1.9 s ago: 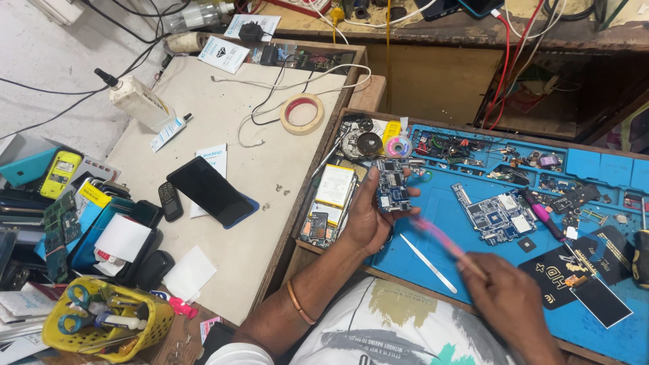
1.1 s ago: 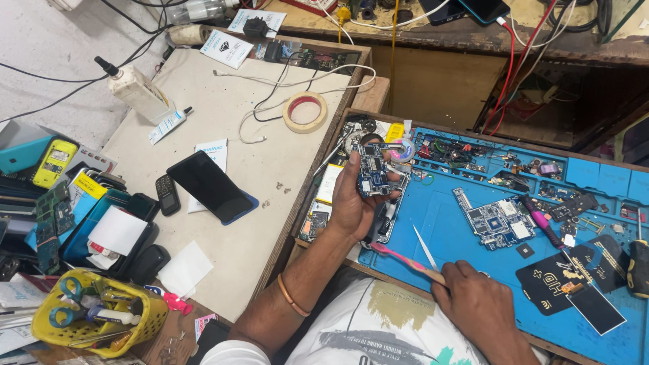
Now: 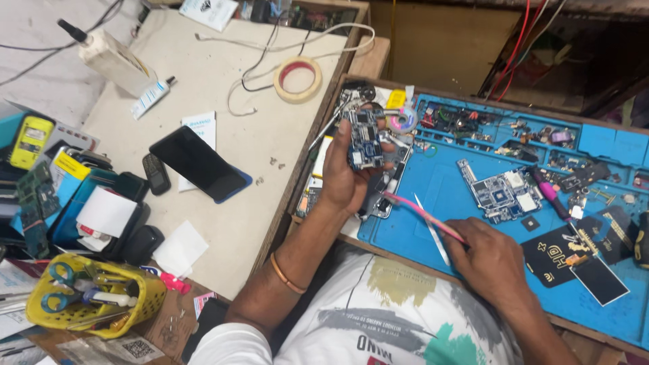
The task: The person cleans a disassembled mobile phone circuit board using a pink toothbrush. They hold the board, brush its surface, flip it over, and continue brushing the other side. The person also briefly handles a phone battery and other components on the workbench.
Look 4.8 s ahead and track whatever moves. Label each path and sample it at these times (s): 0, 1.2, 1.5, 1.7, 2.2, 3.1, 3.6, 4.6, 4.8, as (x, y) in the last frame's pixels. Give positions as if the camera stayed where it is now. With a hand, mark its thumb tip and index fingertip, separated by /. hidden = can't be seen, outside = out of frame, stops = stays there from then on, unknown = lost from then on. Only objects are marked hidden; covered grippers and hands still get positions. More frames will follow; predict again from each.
blue phone circuit board: (365, 140) (389, 155) (422, 190) (425, 191) (426, 185) (433, 197) stops
pink toothbrush: (430, 219) (439, 219) (466, 209) (484, 210) (519, 190) (461, 209) (457, 208) (462, 204) (467, 202)
left hand: (341, 122)/(369, 108) (362, 135)/(389, 115) (398, 169)/(428, 154) (401, 168)/(430, 154) (397, 162)/(430, 148) (408, 168)/(445, 161) stops
right hand: (444, 237)/(444, 228) (462, 241)/(460, 227) (481, 231)/(484, 208) (495, 232)/(497, 215) (524, 220)/(531, 202) (479, 233)/(484, 216) (474, 233)/(478, 217) (482, 229)/(487, 215) (486, 228)/(491, 213)

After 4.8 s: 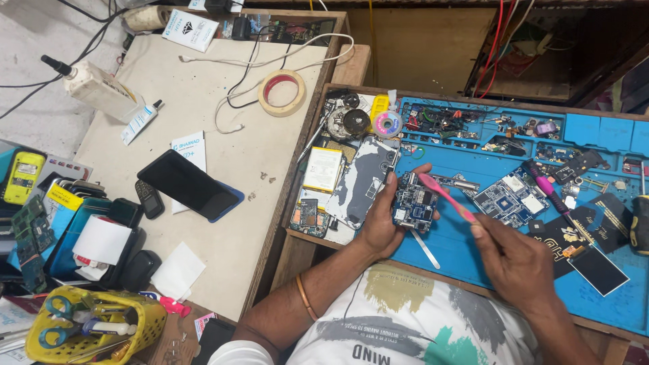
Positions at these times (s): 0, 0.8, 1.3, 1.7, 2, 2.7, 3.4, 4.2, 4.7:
blue phone circuit board: (416, 202) (413, 198) (410, 194) (410, 194) (409, 187) (421, 196) (423, 193) (423, 191) (418, 204)
pink toothbrush: (454, 204) (424, 229) (432, 223) (423, 228) (441, 218) (465, 197) (468, 192) (447, 208) (467, 200)
left hand: (387, 173)/(428, 166) (366, 178)/(428, 168) (382, 171)/(419, 160) (383, 170)/(420, 158) (379, 167)/(413, 152) (390, 170)/(427, 158) (392, 176)/(436, 172) (393, 180)/(432, 171) (393, 173)/(433, 171)
right hand: (475, 228)/(479, 213) (445, 249)/(445, 232) (459, 243)/(460, 228) (452, 246)/(453, 232) (465, 236)/(468, 224) (484, 225)/(489, 210) (490, 221)/(498, 205) (471, 237)/(474, 220) (493, 227)/(499, 216)

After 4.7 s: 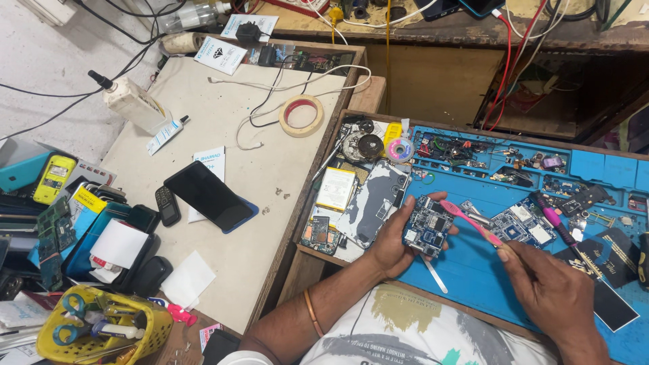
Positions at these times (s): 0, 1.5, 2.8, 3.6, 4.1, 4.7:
blue phone circuit board: (428, 226) (436, 234) (438, 223) (426, 207) (424, 203) (438, 220)
pink toothbrush: (477, 226) (467, 220) (455, 231) (454, 230) (450, 234) (456, 230)
left hand: (405, 195)/(444, 195) (406, 241)/(449, 218) (415, 228)/(448, 192) (421, 223)/(419, 175) (416, 220)/(420, 176) (420, 231)/(445, 190)
right hand: (501, 254)/(508, 243) (490, 253)/(476, 242) (476, 266)/(475, 241) (473, 263)/(471, 239) (474, 266)/(471, 244) (477, 265)/(477, 239)

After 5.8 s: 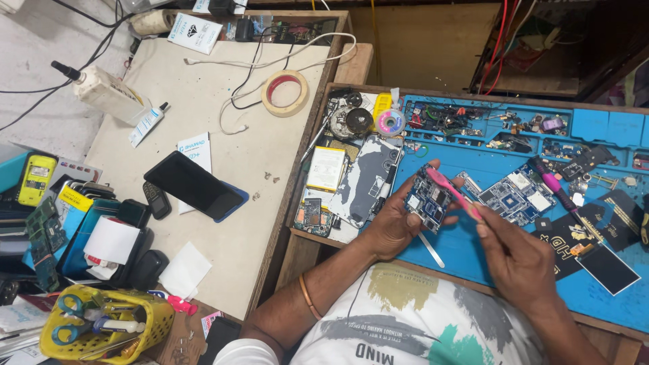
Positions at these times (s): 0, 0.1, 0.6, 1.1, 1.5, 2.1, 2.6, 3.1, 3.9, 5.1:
blue phone circuit board: (429, 200) (431, 200) (414, 182) (429, 191) (417, 182) (415, 181) (436, 199) (438, 203) (463, 193) (431, 202)
pink toothbrush: (459, 199) (461, 195) (454, 208) (447, 212) (443, 215) (460, 199) (453, 203) (456, 199) hidden (464, 199)
left hand: (414, 220)/(436, 165) (418, 220)/(439, 163) (381, 177)/(435, 164) (397, 179)/(434, 161) (395, 186)/(411, 153) (401, 195)/(422, 159) (410, 200)/(450, 180) (439, 228)/(441, 169) (423, 207)/(435, 169) (431, 218)/(426, 156)
right hand: (479, 231)/(481, 208) (482, 232)/(485, 207) (478, 241)/(478, 215) (470, 242)/(470, 217) (467, 247)/(466, 221) (477, 231)/(479, 207) (472, 239)/(473, 213) (477, 233)/(480, 207) (480, 229)/(484, 217) (482, 231)/(485, 204)

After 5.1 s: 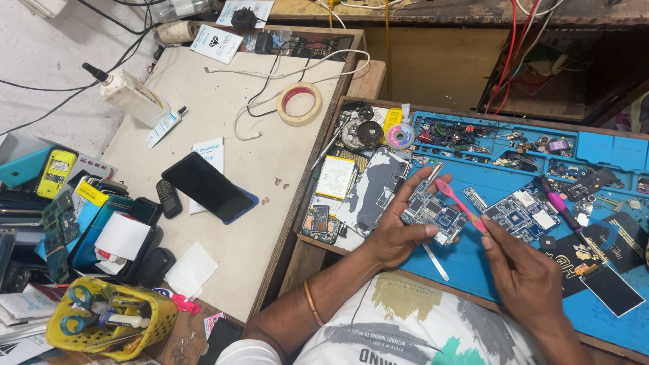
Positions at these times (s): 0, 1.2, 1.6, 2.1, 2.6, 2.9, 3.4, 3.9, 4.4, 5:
blue phone circuit board: (434, 213) (419, 198) (415, 200) (431, 219) (438, 211) (442, 211) (438, 207) (444, 211) (456, 212) (445, 196)
pink toothbrush: (467, 211) (453, 227) (457, 225) (460, 217) (444, 231) (472, 209) (480, 207) (471, 216) (465, 216) (471, 208)
left hand: (434, 228)/(431, 168) (429, 216)/(413, 160) (414, 207)/(414, 163) (415, 216)/(437, 175) (441, 230)/(431, 170) (445, 228)/(430, 169) (430, 205)/(441, 180) (413, 189)/(444, 179) (431, 206)/(450, 206) (421, 200)/(435, 188)
right hand: (484, 243)/(487, 217) (482, 256)/(475, 232) (486, 256)/(479, 233) (481, 248)/(480, 224) (468, 257)/(464, 233) (491, 239)/(489, 218) (497, 241)/(496, 222) (494, 247)/(494, 221) (485, 246)/(486, 219) (491, 239)/(492, 214)

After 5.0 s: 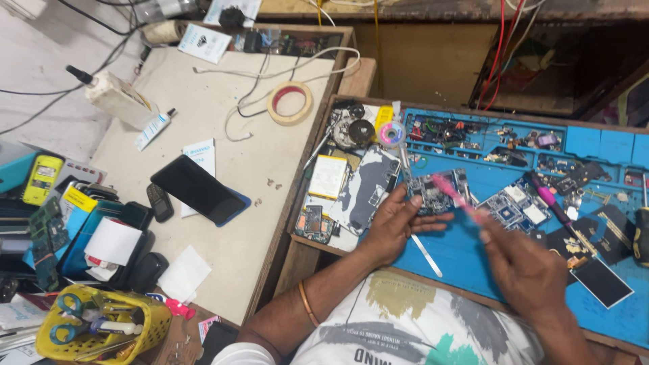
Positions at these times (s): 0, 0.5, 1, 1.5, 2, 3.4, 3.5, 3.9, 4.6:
blue phone circuit board: (439, 193) (443, 199) (432, 190) (432, 190) (434, 193) (435, 193) (437, 196) (437, 216) (430, 234)
pink toothbrush: (464, 205) (477, 199) (446, 220) (439, 220) (474, 199) (511, 196) (541, 184) (475, 210) (451, 223)
left hand: (415, 197)/(429, 185) (431, 212)/(433, 182) (403, 189)/(416, 168) (400, 188)/(419, 182) (402, 189)/(424, 184) (406, 189)/(423, 191) (407, 190)/(425, 192) (412, 193)/(433, 192) (407, 194)/(439, 196)
right hand: (485, 235)/(486, 210) (493, 232)/(497, 205) (469, 249)/(465, 224) (461, 250)/(457, 225) (492, 231)/(494, 205) (534, 227)/(539, 210) (557, 222)/(563, 205) (500, 239)/(502, 216) (476, 249)/(471, 224)

